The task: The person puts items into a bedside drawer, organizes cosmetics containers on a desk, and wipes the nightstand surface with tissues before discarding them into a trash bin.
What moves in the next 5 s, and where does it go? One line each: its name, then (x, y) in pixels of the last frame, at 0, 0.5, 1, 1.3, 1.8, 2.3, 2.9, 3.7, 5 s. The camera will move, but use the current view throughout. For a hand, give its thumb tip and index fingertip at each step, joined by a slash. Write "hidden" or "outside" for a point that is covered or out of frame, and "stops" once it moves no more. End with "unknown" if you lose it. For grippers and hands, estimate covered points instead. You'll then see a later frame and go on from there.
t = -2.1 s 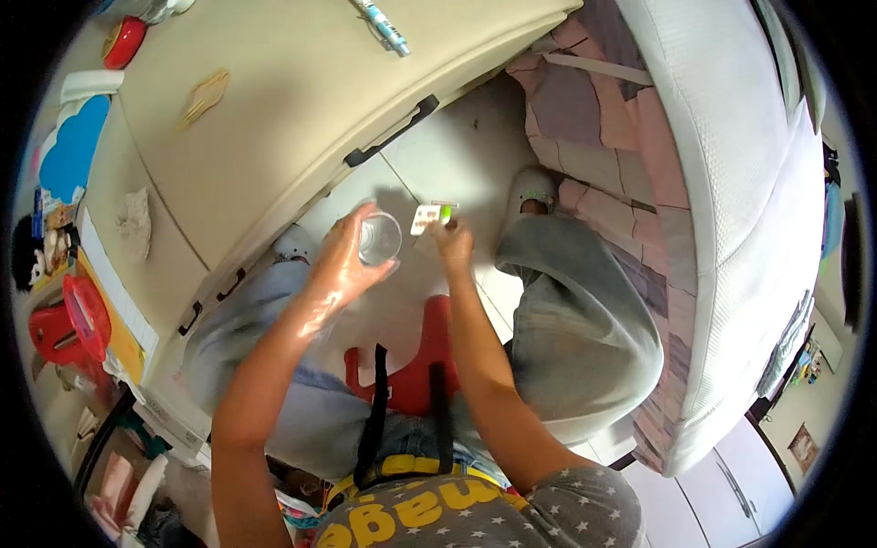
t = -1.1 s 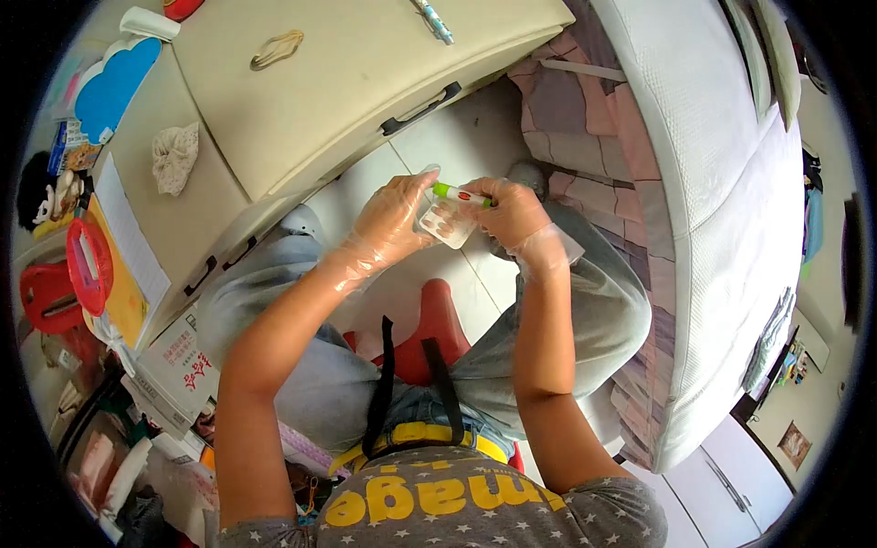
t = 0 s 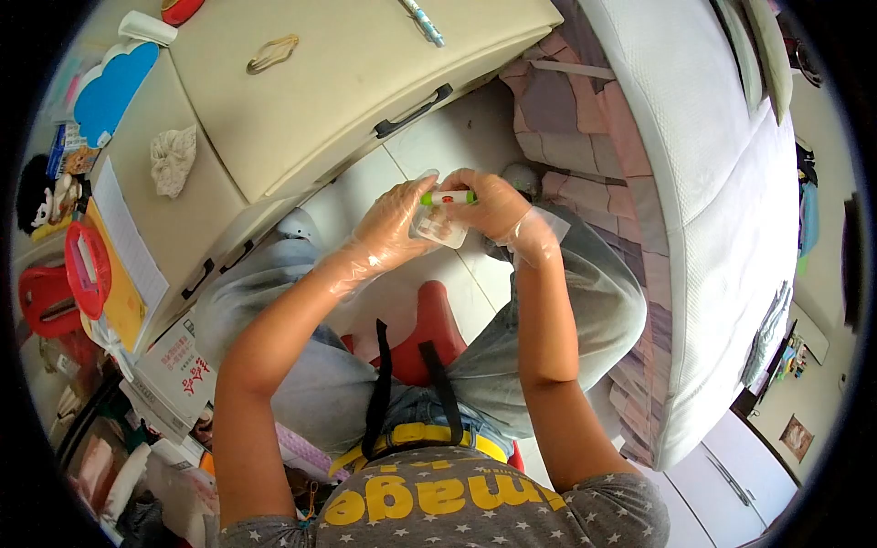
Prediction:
clear plastic cup: (433, 219) (432, 214) (430, 215) (426, 211) (434, 230) (415, 216) (386, 203) (385, 195) hidden
small white tube with green cap: (449, 199) (437, 194) (432, 197) (431, 204) (433, 224) (415, 206) (393, 194) (385, 186) hidden
pill blister pack: (443, 227) (442, 221) (443, 223) (453, 229) (475, 174) (436, 155) (396, 156) (391, 140) hidden
pink and white paper receipts: hidden hidden hidden hidden hidden hidden (436, 214) (444, 186) (428, 339)
left hand: (435, 242)/(435, 177) (429, 236)/(432, 167) (434, 240)/(429, 164) (438, 235)/(428, 166) (440, 266)/(455, 201) (423, 251)/(433, 173) (397, 236)/(398, 170) (404, 225)/(394, 154) (423, 348)/(380, 300)
right hand: (450, 212)/(448, 196) (447, 201)/(450, 190) (441, 218)/(440, 182) (465, 220)/(462, 194) (486, 182)/(493, 158) (522, 155)/(510, 155) (431, 216)/(459, 209) (462, 182)/(471, 175) (438, 321)/(432, 287)

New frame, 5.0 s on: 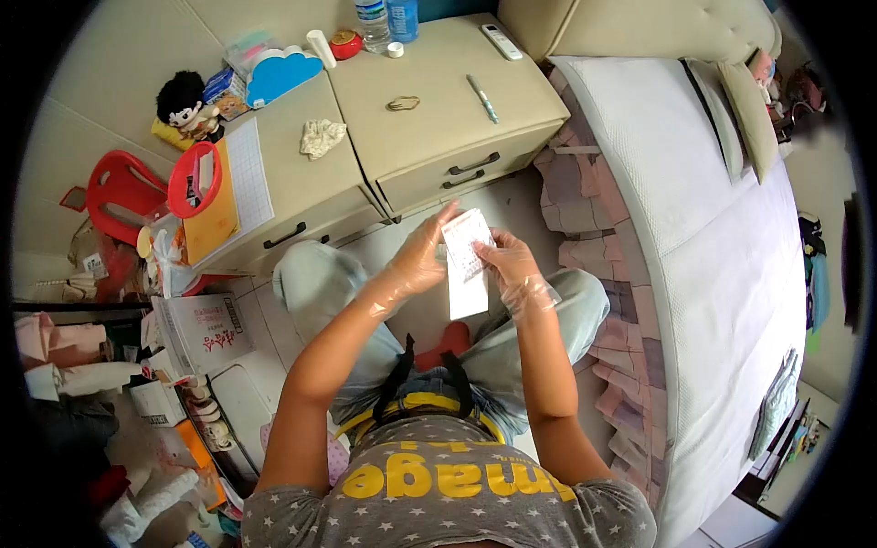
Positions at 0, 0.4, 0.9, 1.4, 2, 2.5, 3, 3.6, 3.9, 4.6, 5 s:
clear plastic cup: hidden (442, 242) (408, 194) hidden hidden hidden hidden hidden hidden hidden hidden
pink and white paper receipts: (467, 263) (465, 257) (436, 209) (396, 142) (271, 167) (239, 141) (757, 81) hidden hidden hidden hidden
beige hair clip: (403, 103) (403, 103) (403, 103) (403, 103) hidden hidden (779, 268) hidden hidden hidden hidden
cream fabric scrunchie: (322, 137) (322, 137) (322, 137) (322, 137) (322, 137) (329, 122) (786, 223) hidden hidden hidden hidden
left hand: (464, 263)/(455, 201) (463, 261)/(451, 190) (425, 212)/(407, 155) (401, 121)/(400, 118) (264, 140)/(266, 144) (232, 110)/(233, 116) (767, 66)/(741, 51) unknown
right hand: (477, 241)/(475, 233) (476, 233)/(467, 231) (442, 184)/(433, 184) (403, 115)/(405, 113) (390, 124)/(387, 119) (325, 115)/(327, 112) (805, 234)/(789, 205) unknown

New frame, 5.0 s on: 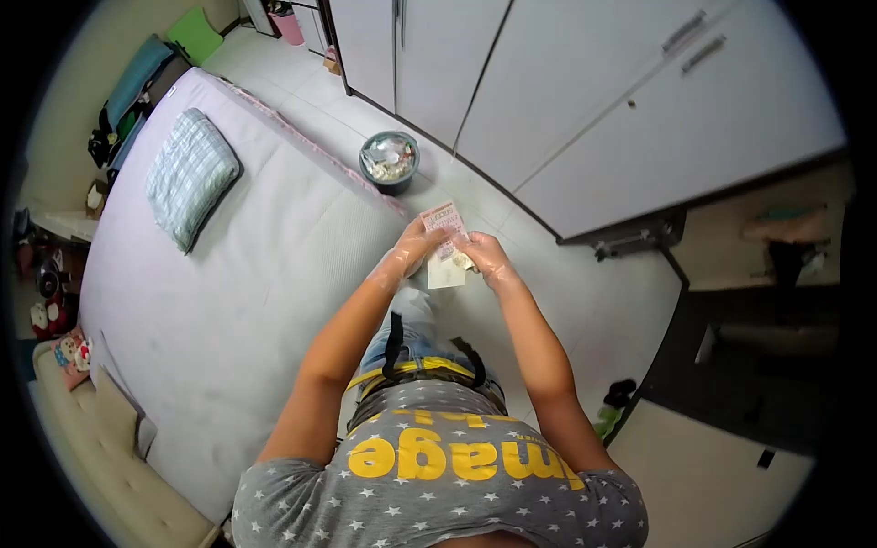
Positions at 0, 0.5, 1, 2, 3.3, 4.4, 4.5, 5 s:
pink and white paper receipts: (445, 244) (420, 136) (394, 127) (387, 146) (406, 44) hidden hidden hidden
cream fabric scrunchie: (467, 260) hidden hidden hidden (395, 32) (278, 5) (266, 4) (252, 5)
left hand: (449, 229)/(445, 216) (410, 123)/(406, 124) (389, 129)/(384, 130) (384, 148)/(372, 149) (397, 23)/(389, 28) (281, 3)/outside outside outside
right hand: (453, 241)/(452, 247) (426, 133)/(427, 139) (395, 118)/(396, 119) (393, 136)/(392, 131) (404, 21)/(400, 25) (282, 1)/(278, 0) outside (254, 2)/(252, 1)

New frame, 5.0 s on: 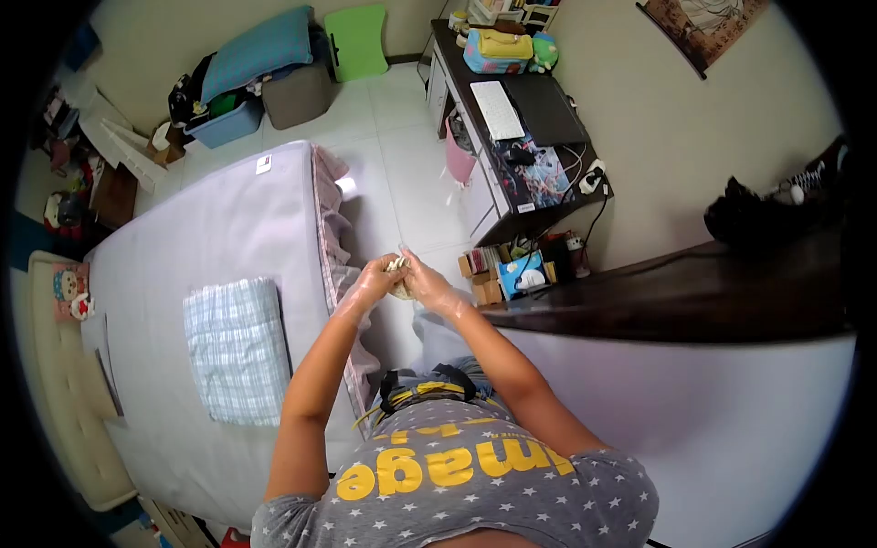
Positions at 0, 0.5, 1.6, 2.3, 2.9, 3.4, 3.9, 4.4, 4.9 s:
cream fabric scrunchie: (399, 274) (394, 120) (430, 1) hidden hidden hidden hidden hidden hidden
left hand: (405, 271)/(406, 271) (395, 105)/(395, 112) (430, 9)/(436, 9) outside (456, 15)/(465, 5) (456, 19)/(465, 13) (446, 17)/(458, 12) (454, 17)/(466, 12) (458, 17)/(458, 20)
right hand: (404, 275)/(405, 252) (399, 111)/(399, 103) outside (450, 5)/(454, 6) (464, 15)/(477, 25) (464, 26)/(476, 33) (454, 28)/(467, 37) (457, 26)/(472, 34) (459, 7)/(464, 12)

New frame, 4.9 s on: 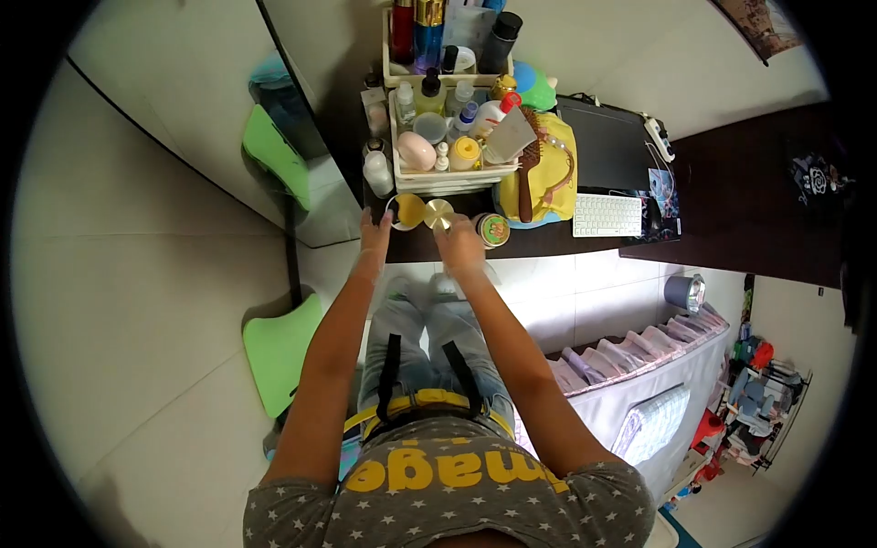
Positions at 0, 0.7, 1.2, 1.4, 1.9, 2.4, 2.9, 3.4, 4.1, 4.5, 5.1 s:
cream fabric scrunchie: hidden (430, 231) (438, 250) (437, 247) (436, 240) (447, 204) (452, 205) (468, 230) (471, 221) (452, 203) (443, 200)
round yellow sponge puff: (410, 210) (403, 209) (398, 223) (396, 224) (402, 229) stops
round white-rimmed jar: (406, 212) (400, 214) (395, 225) stops
gold-lidded jar: (438, 214) (437, 215) (435, 217) (435, 217) (438, 226) (442, 237) stops
clear cosmetics organizer drawer: (449, 189) (449, 189) (449, 189) (449, 189) (449, 189) (443, 191) (438, 199) (448, 199) (447, 204) stops
left hand: (392, 212)/(369, 207) (389, 208)/(393, 209) (372, 216)/(367, 220) (380, 215)/(376, 215) (421, 242)/(422, 232) (409, 251)/(411, 239) (418, 254)/(419, 238) (449, 252)/(446, 228) (459, 235)/(443, 212) (458, 243)/(445, 215) (467, 240)/(455, 209)
right hand: (440, 226)/(451, 216) (399, 215)/(414, 211) (413, 216)/(429, 208) (423, 226)/(440, 208) (437, 219)/(441, 209) (444, 201)/(442, 198) (439, 211)/(447, 206) (479, 219)/(475, 212) (489, 214)/(485, 205) (454, 223)/(456, 212) (456, 225)/(455, 213)

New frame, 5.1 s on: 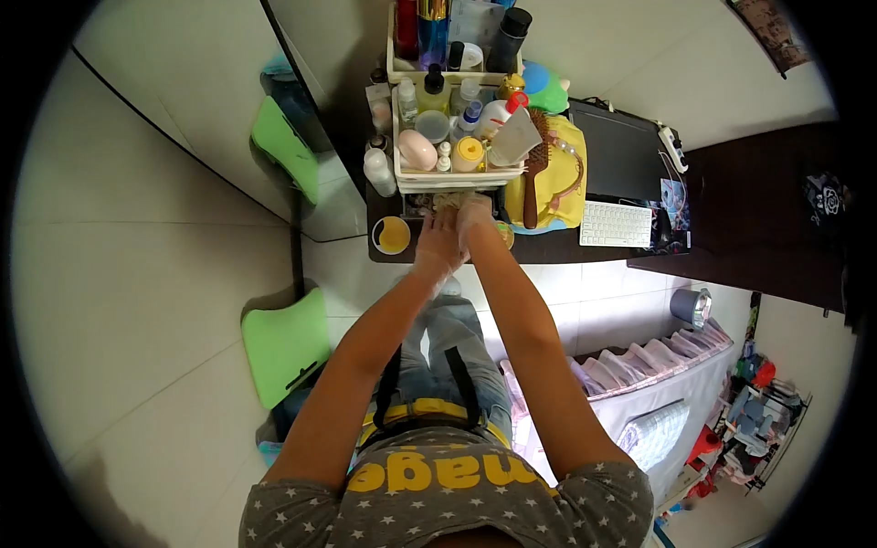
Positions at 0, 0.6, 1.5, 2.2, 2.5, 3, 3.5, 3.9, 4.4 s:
cream fabric scrunchie: (447, 201) (464, 200) (461, 203) hidden hidden hidden hidden hidden hidden
jar with green patterned lid: (506, 236) (506, 236) (506, 236) (506, 236) (506, 236) (506, 236) (494, 237) (486, 218) (482, 211)
left hand: (468, 243)/(458, 211) (465, 230)/(461, 202) (458, 243)/(455, 214) (457, 239)/(448, 225) (455, 235)/(443, 209) (464, 233)/(446, 204) (471, 220)/(454, 196) (434, 222)/(430, 211) (378, 235)/(372, 248)
right hand: (459, 227)/(459, 214) (461, 219)/(464, 204) (452, 226)/(456, 212) (463, 224)/(465, 212) (465, 230)/(471, 228) (518, 262)/(523, 249) (509, 248)/(504, 246) (493, 222)/(488, 225) (462, 248)/(454, 250)

